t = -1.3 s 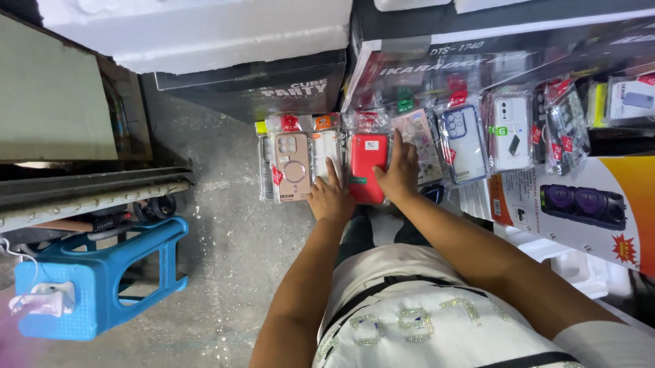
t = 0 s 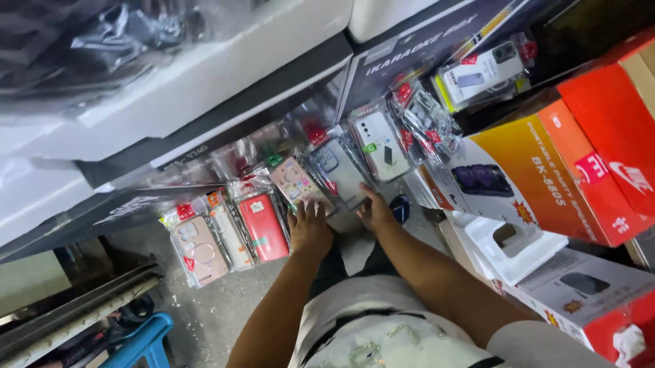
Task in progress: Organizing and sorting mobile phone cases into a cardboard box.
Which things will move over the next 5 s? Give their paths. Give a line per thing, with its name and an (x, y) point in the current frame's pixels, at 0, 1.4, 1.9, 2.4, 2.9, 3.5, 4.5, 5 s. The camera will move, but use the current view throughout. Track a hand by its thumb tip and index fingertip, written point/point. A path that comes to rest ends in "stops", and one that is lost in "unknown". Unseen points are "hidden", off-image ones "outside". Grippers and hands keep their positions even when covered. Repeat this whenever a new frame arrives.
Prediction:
stack of packaged phone cases: (339, 172) (373, 165) (393, 174) (379, 198) (306, 212) (319, 202) (425, 268) (409, 229)
clear phone case with blue rim: (339, 172) (375, 163) (397, 173) (390, 198) hidden hidden hidden hidden
left hand: (325, 226)/(320, 203) (330, 222)/(332, 195) (325, 216)/(330, 192) (353, 231)/(331, 190) (319, 240)/(267, 197) (311, 221)/(283, 178) (357, 235)/(391, 211) (377, 220)/(404, 208)
right hand: (362, 186)/(362, 188) (402, 175)/(395, 167) (425, 190)/(419, 177) (422, 211)/(408, 191) (340, 237)/(351, 168) (337, 216)/(340, 165) (474, 291)/(431, 225) (466, 228)/(474, 192)

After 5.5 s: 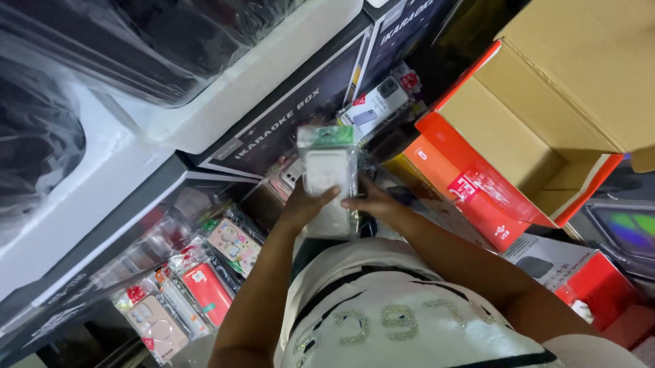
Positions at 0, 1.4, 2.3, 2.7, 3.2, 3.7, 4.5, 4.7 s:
stack of packaged phone cases: (330, 184) (349, 148) stops
cream phone case with green NEW tag: (330, 186) (341, 151) (479, 60) (588, 128) (586, 146) (558, 94) (547, 90) (547, 89)
left hand: (338, 188)/(315, 173) (316, 153)/(317, 145) (429, 117)/(430, 99) (520, 143)/(537, 120) (517, 195)/(536, 189) (507, 109)/(526, 93) (495, 116)/(519, 87) (493, 117)/(517, 86)
right hand: (345, 204)/(348, 174) (354, 152)/(357, 157) (476, 135)/(518, 95) (581, 145)/(598, 132) (582, 164)/(600, 151) (549, 114)/(560, 106) (544, 116)/(544, 118) (552, 112)/(549, 124)

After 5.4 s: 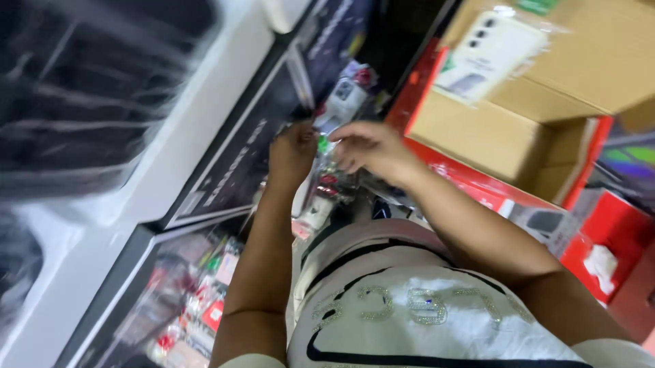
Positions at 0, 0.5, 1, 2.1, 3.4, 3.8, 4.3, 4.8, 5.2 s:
phone case in green-and-white header bag: (310, 174) (303, 179) (303, 174) (396, 164) (535, 34) (538, 27) stops
blue phone case with green sticker: hidden hidden hidden (300, 164) (498, 87) (478, 91) (482, 94) stops
left hand: (315, 137)/(311, 123) (299, 192)/(278, 169) (304, 187)/(278, 165) (293, 176)/(286, 154) (476, 81)/(479, 43) (458, 87)/(461, 64) (460, 91)/(461, 62) (461, 89)/(463, 53) (461, 89)/(465, 53)
right hand: (346, 149)/(336, 137) (314, 177)/(317, 179) (311, 173)/(314, 176) (422, 169)/(430, 156) (517, 86)/(528, 70) (512, 89)/(522, 74) (517, 93)/(536, 70) (505, 90)/(526, 90) (509, 97)/(519, 98)

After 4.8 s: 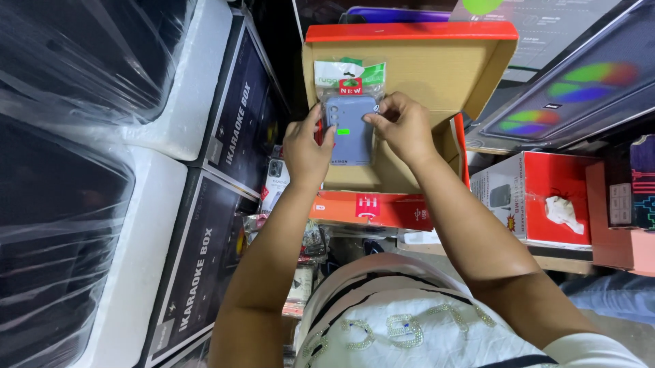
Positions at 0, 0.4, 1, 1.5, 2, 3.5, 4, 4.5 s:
blue phone case with white sticker: hidden hidden hidden (257, 241) (266, 231) (372, 135) (364, 136) (369, 128)
blue phone case with white sticker: hidden hidden hidden hidden hidden (265, 240) (274, 251) (352, 169)
left hand: (334, 130)/(319, 104) (333, 130)/(318, 105) (252, 191)/(241, 181) (265, 267)/(237, 257) (286, 261)/(272, 248) (279, 256)/(240, 240) (273, 250)/(253, 232) (353, 209)/(331, 172)
right hand: (368, 118)/(382, 112) (375, 120)/(383, 118) (304, 184)/(292, 162) (277, 251)/(278, 254) (269, 233)/(268, 223) (386, 146)/(400, 134) (378, 139)/(399, 119) (349, 210)/(349, 156)

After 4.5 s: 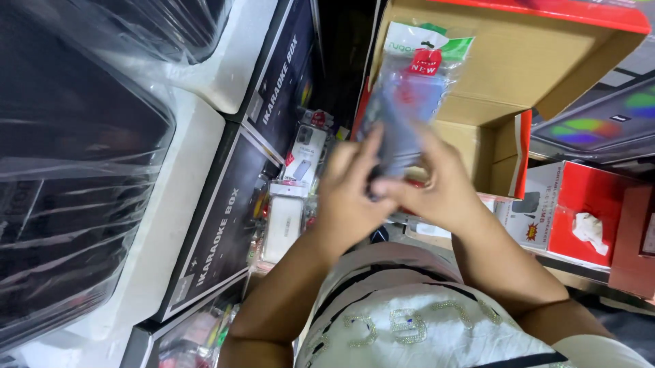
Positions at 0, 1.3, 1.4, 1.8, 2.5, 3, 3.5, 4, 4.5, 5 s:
blue phone case with white sticker: (394, 138) (396, 112) (396, 112) (396, 112) (396, 112) (396, 112) hidden hidden hidden hidden
clear phone case with white insert: (283, 227) (283, 227) (283, 227) (277, 207) (289, 198) (422, 140) (399, 135) (379, 118) stops
black phone case with ring: hidden hidden hidden hidden hidden (279, 225) (279, 225) (285, 217) stops
left hand: (385, 182)/(370, 140) (306, 167)/(300, 151) (290, 190)/(284, 177) (284, 228)/(261, 211) (291, 199)/(270, 180) (378, 145)/(374, 132) (373, 133)/(370, 123) (298, 168)/(291, 160) (285, 226)/(265, 211) (285, 227)/(267, 216)
right hand: (383, 181)/(391, 125) (331, 181)/(323, 173) (309, 198)/(299, 188) (295, 213)/(296, 214) (311, 182)/(305, 166) (437, 138)/(479, 114) (420, 126)/(449, 100) (329, 187)/(321, 179) (300, 215)/(303, 209) (296, 213)/(298, 207)

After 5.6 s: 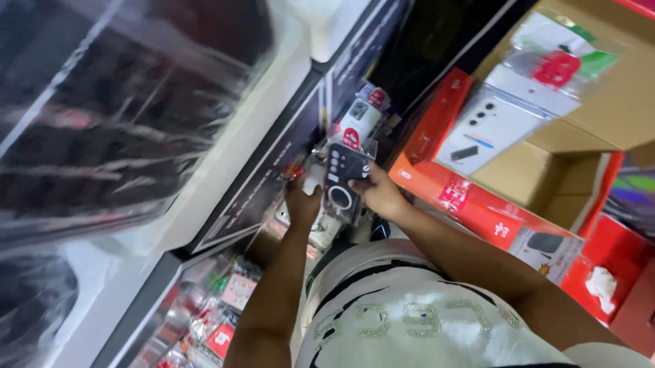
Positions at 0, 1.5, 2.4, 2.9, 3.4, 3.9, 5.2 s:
black phone case with ring: (345, 182) (519, 146) hidden hidden hidden hidden hidden
clear phone case with blue rim: (310, 179) (450, 144) (471, 157) (467, 156) (470, 154) (468, 150) (456, 144)
left hand: (322, 187)/(309, 173) (452, 160)/(437, 126) (449, 154)/(448, 125) (442, 172)/(436, 152) (464, 217)/(465, 205) (463, 187)/(453, 182) (460, 177)/(440, 180)
right hand: (350, 182)/(351, 164) (487, 195)/(531, 156) (488, 170)/(517, 162) (462, 178)/(503, 160) (465, 172)/(491, 154) (472, 177)/(493, 157) (475, 176)/(502, 128)

